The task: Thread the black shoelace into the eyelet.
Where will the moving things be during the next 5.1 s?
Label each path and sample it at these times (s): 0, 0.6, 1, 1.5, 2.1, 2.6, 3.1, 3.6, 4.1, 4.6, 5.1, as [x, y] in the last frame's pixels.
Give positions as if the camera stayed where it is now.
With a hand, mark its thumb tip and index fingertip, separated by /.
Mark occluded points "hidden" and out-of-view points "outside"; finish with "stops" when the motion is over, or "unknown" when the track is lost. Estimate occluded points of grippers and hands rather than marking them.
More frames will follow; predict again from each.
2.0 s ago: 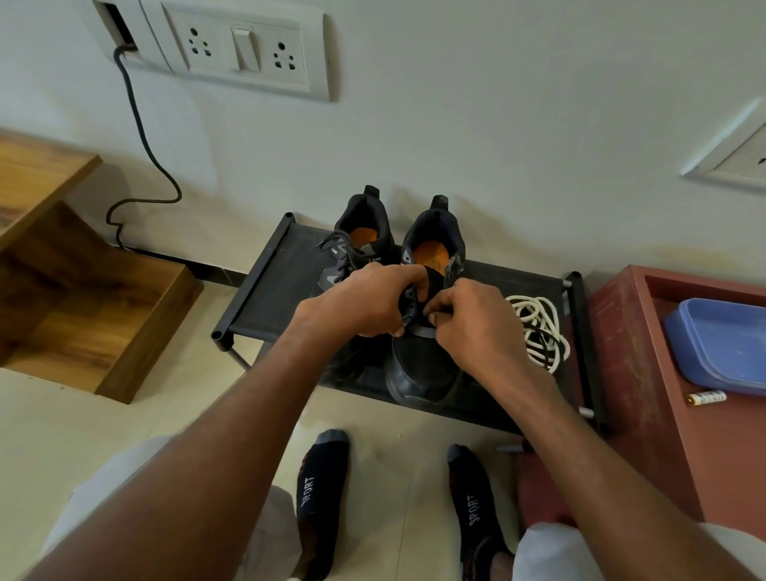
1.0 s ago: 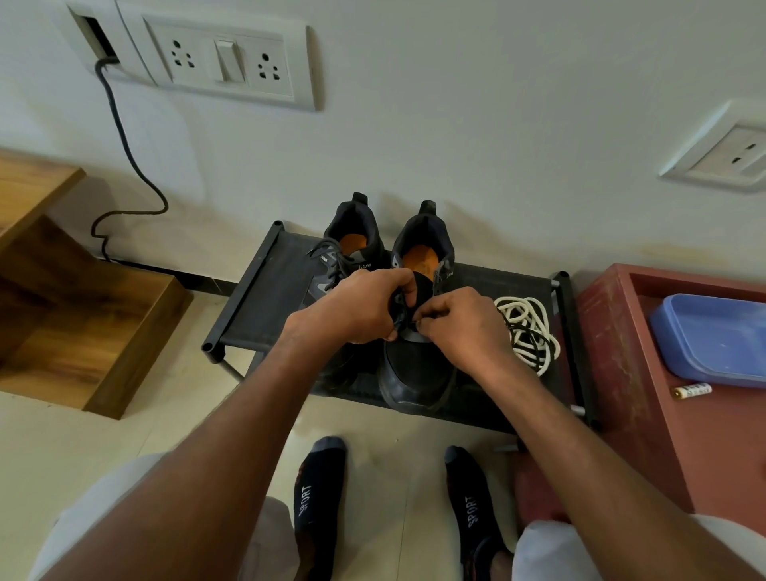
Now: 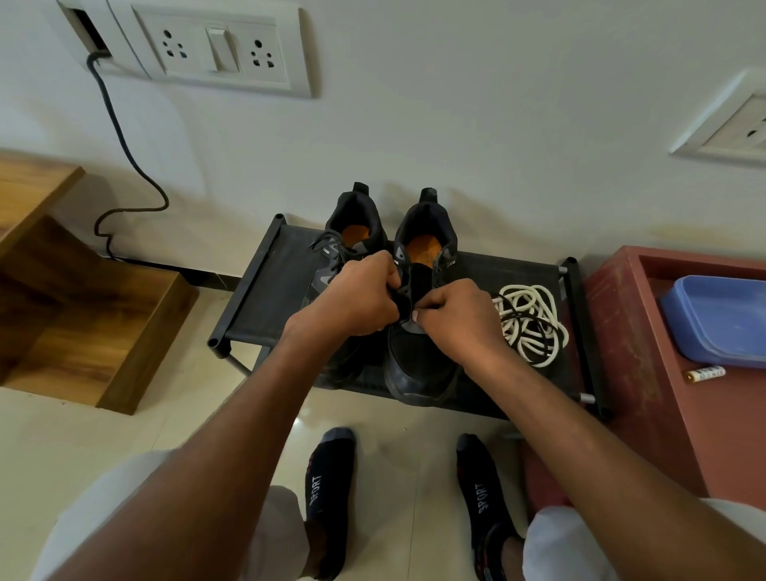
black shoelace: [522, 321] [522, 314] [411, 278] [419, 310] [411, 309] [397, 273] [414, 305] [415, 302] [396, 284] [416, 306] [420, 243]
left hand: [389, 310]/[395, 287] [409, 313]/[401, 306] [395, 234]/[392, 237] [418, 295]/[403, 296] [412, 323]/[390, 309] [419, 235]/[392, 234] [412, 308]/[398, 303] [409, 302]/[388, 288] [393, 240]/[386, 264] [418, 312]/[404, 284] [448, 182]/[451, 174]
right hand: [423, 308]/[410, 304] [407, 344]/[416, 297] [412, 345]/[429, 292] [412, 346]/[427, 285] [412, 344]/[426, 289] [412, 346]/[426, 284] [411, 346]/[424, 289] [411, 346]/[424, 290] [412, 345]/[425, 290] [416, 339]/[448, 274] [445, 229]/[438, 262]

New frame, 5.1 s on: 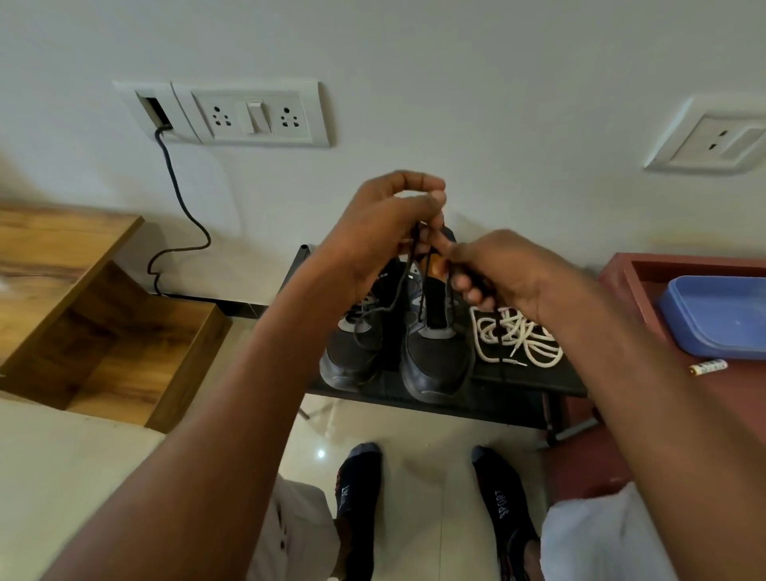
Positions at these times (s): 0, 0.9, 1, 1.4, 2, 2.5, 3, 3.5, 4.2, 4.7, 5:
black shoelace: [421, 258] outside outside [432, 106] [460, 333] [474, 329] [489, 289] [482, 207] outside outside hidden
right hand: [443, 245]/[439, 273] outside outside outside/[593, 41] [457, 325]/[464, 331] [488, 315]/[487, 320] [514, 282]/[495, 281] [498, 204]/[492, 193] unknown

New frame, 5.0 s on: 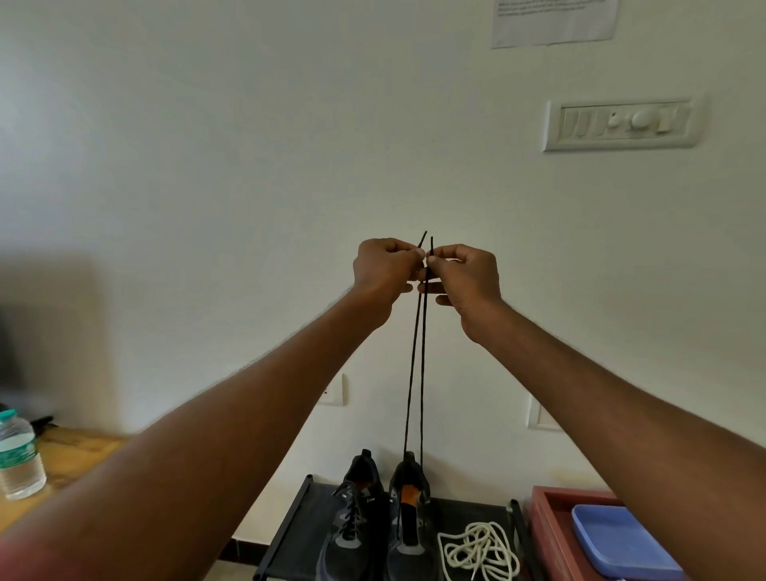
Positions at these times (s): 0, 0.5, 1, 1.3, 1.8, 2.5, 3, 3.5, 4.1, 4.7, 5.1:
black shoelace: [420, 329] [419, 331] [422, 329] [423, 354] [383, 534] [414, 522] [415, 524] [404, 530] [397, 533] [386, 496] [395, 527]
left hand: [417, 257]/[418, 259] [420, 243]/[419, 245] [423, 240]/[422, 240] [404, 270]/[408, 272] [365, 485]/[372, 484] [378, 527]/[376, 519] [383, 522]/[412, 503] [387, 529]/[407, 506] [389, 534]/[389, 521] [386, 462]/[380, 470] [394, 513]/[390, 513]
right hand: [434, 257]/[430, 257] [425, 242]/[428, 244] [425, 241]/[428, 238] [434, 278]/[431, 278] [434, 508]/[436, 521] [419, 520]/[412, 521] [412, 521]/[408, 522] [405, 529]/[401, 529] [412, 536]/[401, 538] [410, 536]/[410, 517] [420, 529]/[410, 523]

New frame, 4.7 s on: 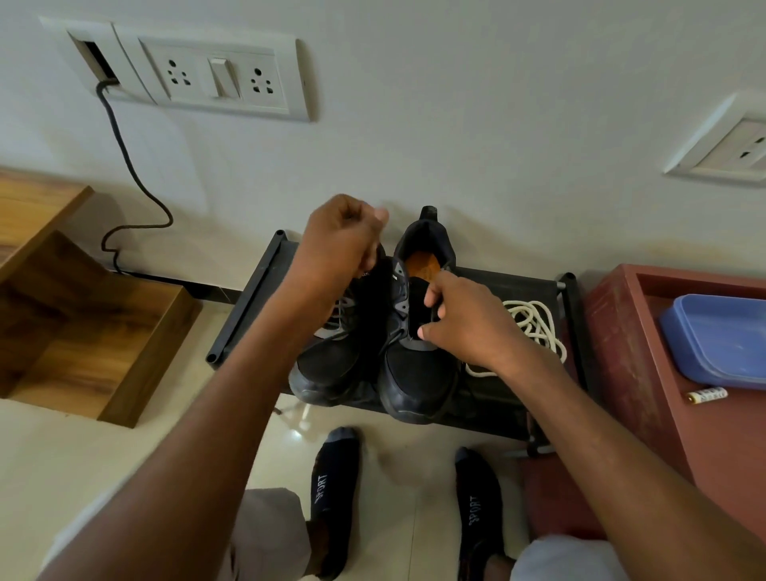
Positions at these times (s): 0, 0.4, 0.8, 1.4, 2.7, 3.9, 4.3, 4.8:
black shoelace: [389, 281] [402, 319] [401, 316] [380, 273] [378, 305] [407, 318] [411, 318] [456, 272]
left hand: [391, 229]/[379, 241] [401, 300]/[395, 301] [410, 292]/[387, 293] [386, 215]/[375, 230] [355, 294]/[344, 287] [423, 271]/[404, 307] [418, 229]/[427, 265] [371, 286]/[355, 299]
right hand: [423, 329]/[426, 306] [440, 321]/[426, 315] [446, 319]/[424, 317] [447, 317]/[427, 321] [373, 349]/[383, 346] [407, 314]/[397, 326] [420, 278]/[414, 301] [475, 256]/[463, 263]

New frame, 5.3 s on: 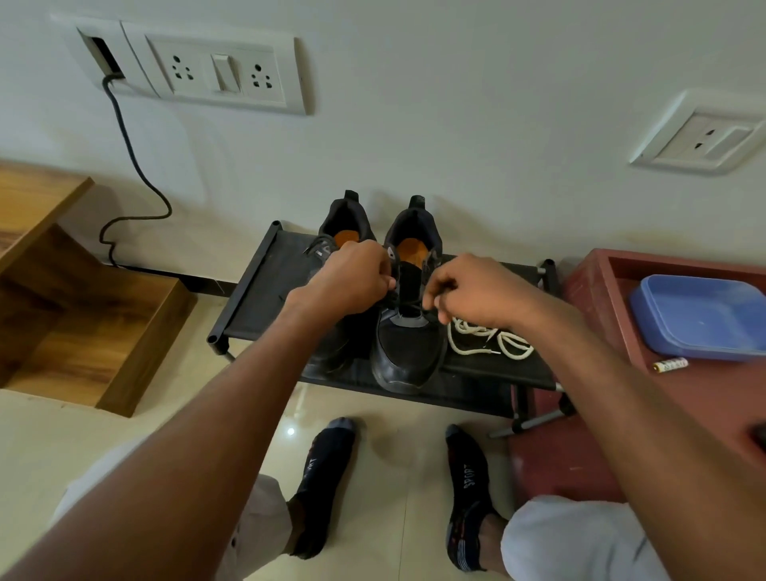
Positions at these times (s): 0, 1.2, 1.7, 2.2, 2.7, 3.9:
black shoelace: [409, 300] [431, 235] [394, 276] [355, 331] [406, 267] [316, 305]
left hand: [388, 281]/[380, 285] [419, 232]/[413, 256] [423, 239]/[424, 247] [417, 258]/[411, 249] [411, 269]/[406, 276] [407, 292]/[406, 285]
right hand: [449, 306]/[426, 312] [448, 228]/[456, 234] [422, 239]/[428, 251] [419, 248]/[413, 248] [425, 258]/[417, 256] [444, 296]/[406, 278]

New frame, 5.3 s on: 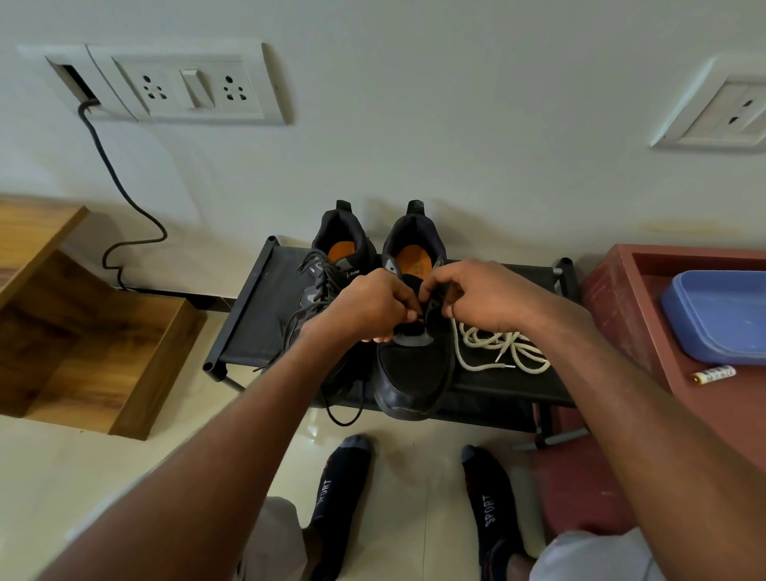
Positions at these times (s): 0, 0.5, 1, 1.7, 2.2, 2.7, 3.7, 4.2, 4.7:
black shoelace: [335, 389] [307, 335] [310, 336] [316, 332] [422, 320] [461, 237] [494, 246] [433, 309] [418, 297]
left hand: [407, 308]/[417, 314] [415, 309]/[425, 305] [415, 308]/[414, 297] [412, 310]/[410, 300] [412, 310]/[424, 312] [382, 292]/[404, 298] [388, 290]/[408, 306] [385, 292]/[404, 306] [401, 300]/[412, 296]
right hand: [452, 306]/[415, 297] [450, 306]/[419, 299] [453, 304]/[419, 291] [457, 302]/[415, 289] [429, 322]/[437, 317] [506, 220]/[486, 219] [488, 194]/[483, 211] [438, 292]/[452, 296] [422, 306]/[443, 298]

